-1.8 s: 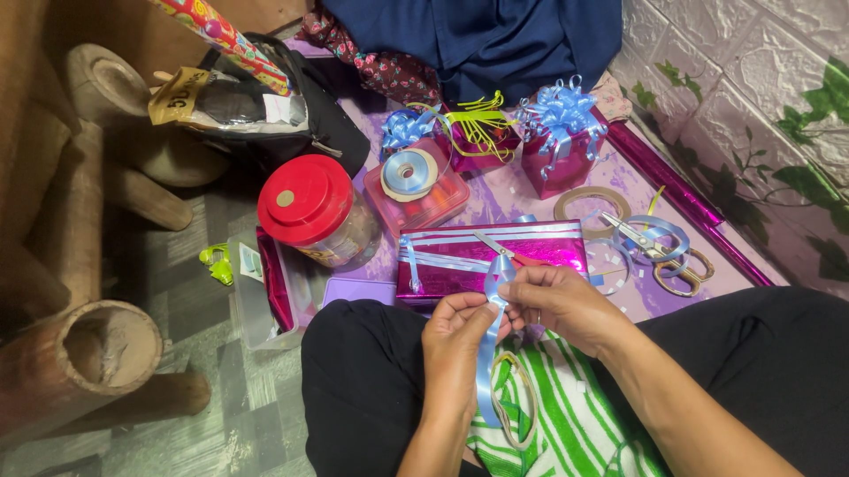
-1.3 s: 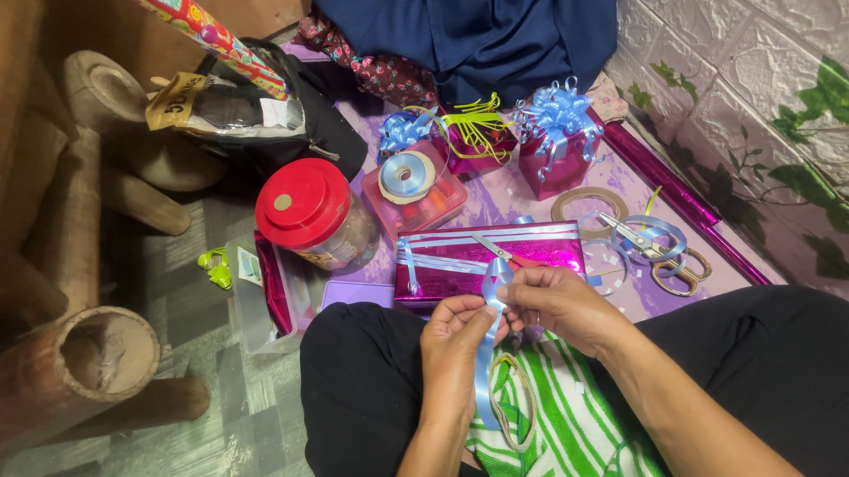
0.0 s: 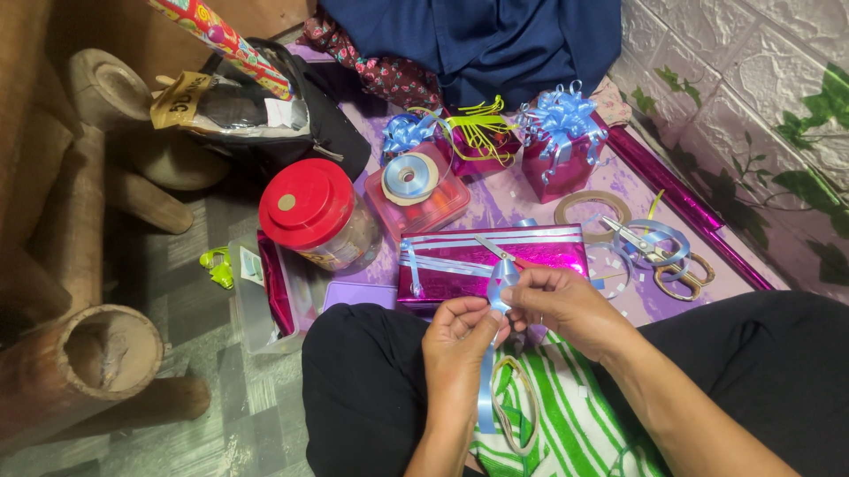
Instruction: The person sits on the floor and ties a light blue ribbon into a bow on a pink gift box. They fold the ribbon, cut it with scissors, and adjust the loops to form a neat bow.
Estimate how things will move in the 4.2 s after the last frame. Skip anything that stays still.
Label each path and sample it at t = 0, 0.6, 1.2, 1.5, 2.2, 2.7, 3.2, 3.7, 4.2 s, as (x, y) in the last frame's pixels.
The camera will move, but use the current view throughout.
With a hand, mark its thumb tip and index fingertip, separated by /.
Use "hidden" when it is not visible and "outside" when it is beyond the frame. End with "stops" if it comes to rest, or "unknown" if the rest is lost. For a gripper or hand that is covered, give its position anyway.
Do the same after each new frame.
light blue ribbon strip: (495, 325) (490, 332) (489, 330) (468, 315) (446, 317) (476, 351) (450, 333) (460, 331) (487, 325)
white tape roll with yellow core: (515, 404) (515, 404) (515, 404) (515, 404) (515, 394) (507, 344) (478, 327) (481, 305) (467, 282)
left hand: (496, 314)/(486, 304) (490, 315)/(480, 305) (496, 315)/(498, 318) (469, 303)/(472, 306) (439, 307)/(446, 303) (474, 337)/(478, 339) (440, 319)/(453, 316) (453, 328)/(459, 329) (493, 343)/(494, 314)
right hand: (511, 292)/(515, 304) (510, 303)/(511, 312) (510, 306)/(512, 315) (546, 268)/(537, 265) (517, 374)/(515, 365) (505, 321)/(506, 312) (522, 341)/(504, 321) (514, 325)/(503, 300) (514, 322)/(507, 290)

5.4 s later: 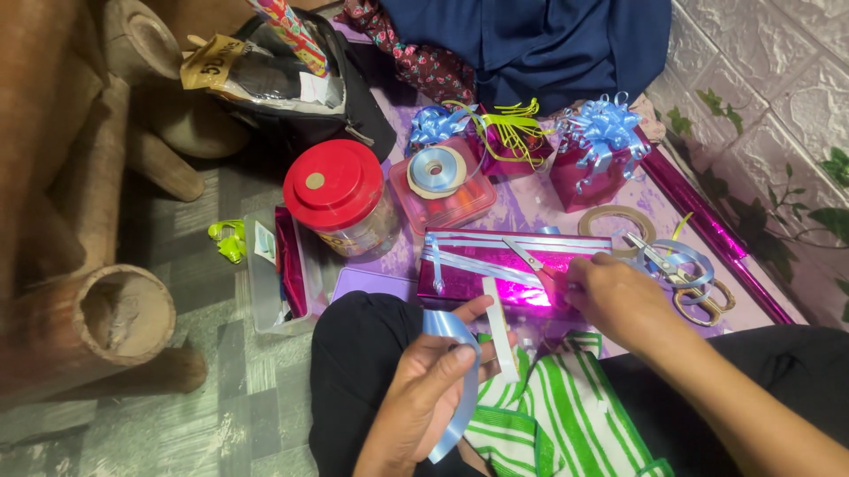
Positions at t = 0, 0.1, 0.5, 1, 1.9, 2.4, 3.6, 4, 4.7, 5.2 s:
light blue ribbon strip: (464, 360) (466, 361) (469, 361) (467, 360) (477, 360) (486, 364) (482, 354) (481, 347) (474, 334) (472, 327)
white tape roll with yellow core: (500, 334) (498, 339) (500, 340) (497, 344) (502, 349) (511, 356) hidden (510, 353) (504, 343) (572, 268)
red-handled scissors: (543, 270) (541, 271) (549, 274) (572, 283) (595, 354) (582, 353) (556, 279) (552, 273) stops
left hand: (466, 351)/(484, 322) (472, 360)/(486, 308) (485, 368)/(498, 314) (482, 372)/(493, 341) (494, 379)/(497, 365) (500, 384)/(499, 372) (500, 366)/(510, 316) (486, 345)/(506, 305) (459, 316)/(474, 298) (459, 317)/(469, 312)
right hand: (567, 296)/(569, 279) (565, 293)/(565, 273) (567, 299)/(571, 278) (606, 304)/(606, 295) (649, 400)/(643, 368) (637, 391)/(622, 367) (591, 288)/(595, 278) (537, 329)/(528, 317) (513, 369)/(511, 296) (579, 298)/(577, 226)

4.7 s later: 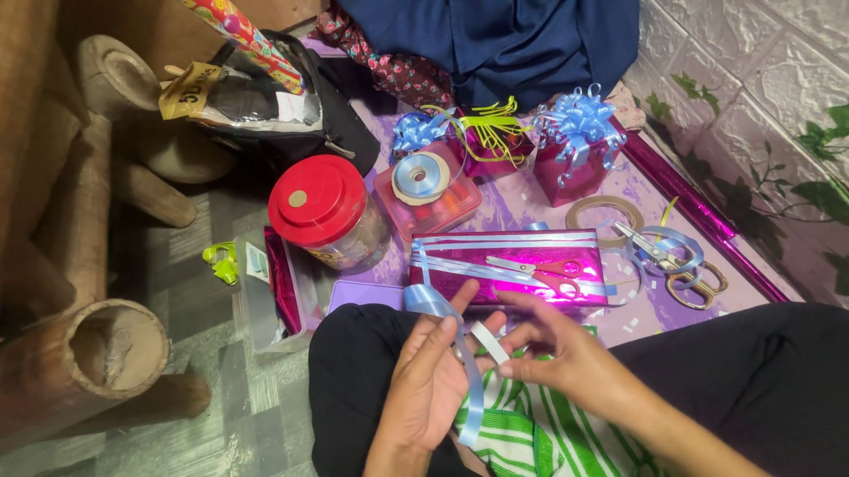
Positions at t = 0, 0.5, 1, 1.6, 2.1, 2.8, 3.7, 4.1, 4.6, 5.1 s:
light blue ribbon strip: (460, 339) (460, 332) (477, 343) (468, 356) (486, 340) (502, 348) (539, 356) (543, 359) (545, 351) (526, 362)
white tape roll with yellow core: (491, 346) (553, 267) stops
left hand: (444, 323)/(459, 304) (446, 324)/(456, 318) (465, 334)/(469, 330) (486, 362)/(480, 348) (482, 346)/(473, 323) (495, 367)/(492, 348) (499, 396)/(503, 388) (506, 397)/(504, 392) (507, 397)/(507, 389) (479, 407)/(483, 391)
right hand: (502, 371)/(497, 299) (563, 296)/(556, 226) (486, 326)/(487, 271) (495, 353)/(475, 275) (516, 356)/(523, 288) (517, 372)/(543, 294) (548, 378)/(528, 378) (549, 383)/(533, 380) (546, 383)/(534, 380) (551, 383)/(514, 395)

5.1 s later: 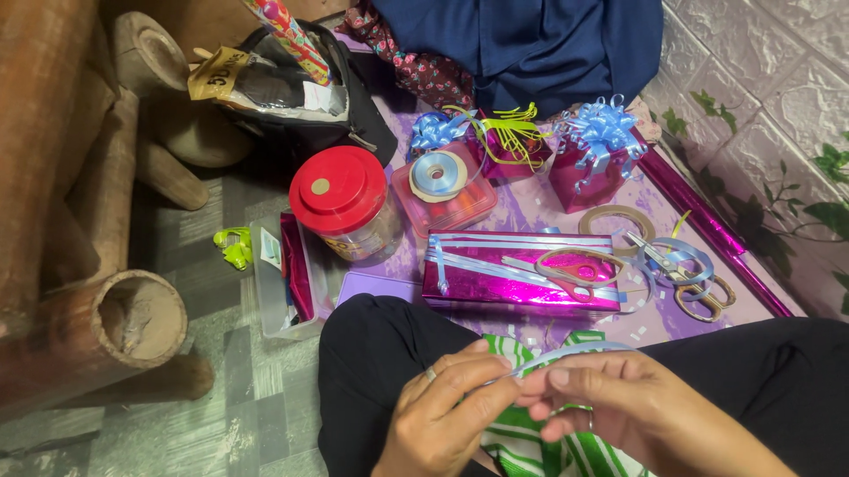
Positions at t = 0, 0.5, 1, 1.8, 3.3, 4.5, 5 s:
light blue ribbon strip: (547, 356) (551, 353) (556, 358) (518, 339) (528, 353) (541, 378) (547, 373)
left hand: (500, 397)/(507, 380) (497, 388)/(513, 378) (504, 393)/(518, 381) (521, 385)/(517, 374) (512, 380)/(507, 376) (534, 396)/(524, 388) (543, 389)/(530, 382)
right hand: (570, 378)/(531, 389) (549, 385)/(531, 374) (545, 376)/(530, 364) (544, 399)/(546, 379) (636, 325)/(660, 263) (568, 388)/(563, 379) (574, 392)/(575, 384)

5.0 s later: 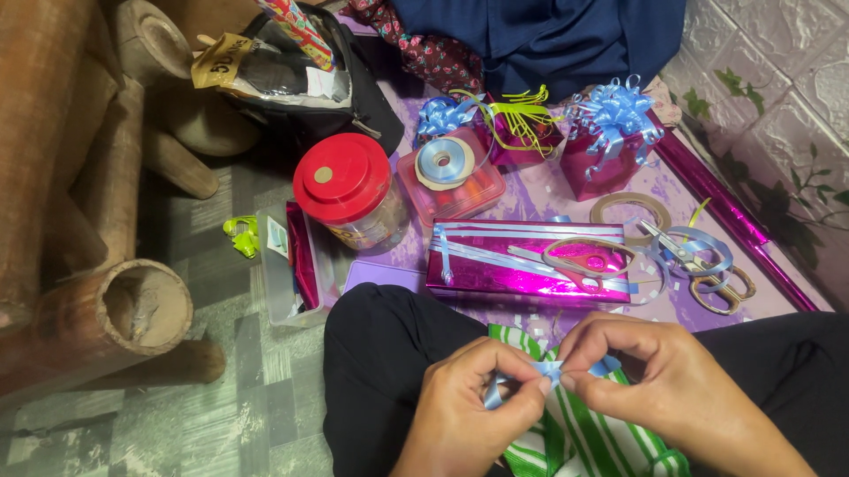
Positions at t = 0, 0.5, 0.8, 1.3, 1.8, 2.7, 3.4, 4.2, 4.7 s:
light blue ribbon strip: (548, 371) (546, 372) (546, 375) (544, 376) (542, 366) (512, 324) (515, 331) (508, 246) (521, 258)
white tape roll with yellow core: (588, 257) (588, 257) (588, 257) (588, 257) (588, 257) (588, 257) (588, 257) (573, 254) (572, 245)
left hand: (543, 388)/(529, 380) (535, 388)/(521, 380) (533, 389)/(520, 384) (531, 385)/(518, 380) (535, 377)/(519, 373) (529, 332)/(500, 304) (500, 337)/(489, 305) (498, 266)/(495, 263) (481, 266)/(478, 249)
right hand: (576, 390)/(578, 383) (570, 383)/(569, 374) (572, 383)/(571, 374) (570, 383)/(569, 376) (558, 375)/(568, 358) (559, 341)/(556, 331) (577, 336)/(574, 325) (599, 276)/(593, 260) (600, 268)/(595, 256)

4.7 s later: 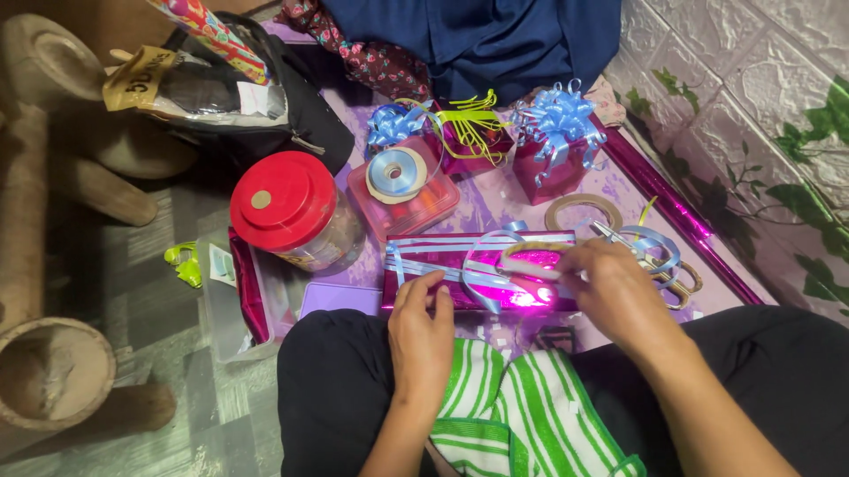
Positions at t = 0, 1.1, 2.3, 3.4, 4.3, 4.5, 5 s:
white tape roll with yellow core: (537, 260) (525, 347) (501, 370) (468, 383) (488, 407) stops
red-handled scissors: (520, 278) (520, 278) (525, 281) (570, 283) (574, 391) stops
left hand: (444, 289)/(440, 269) (496, 339)/(504, 333) (494, 405)/(478, 345) (472, 405)/(469, 370) (491, 414)/(496, 377) (494, 417)/(499, 379) (496, 420)/(502, 384)
right hand: (567, 281)/(561, 268) (561, 329)/(535, 290) (572, 298)/(571, 270) (594, 316)/(613, 313) (627, 437)/(630, 399) (632, 434)/(635, 399) (631, 430)/(639, 402)

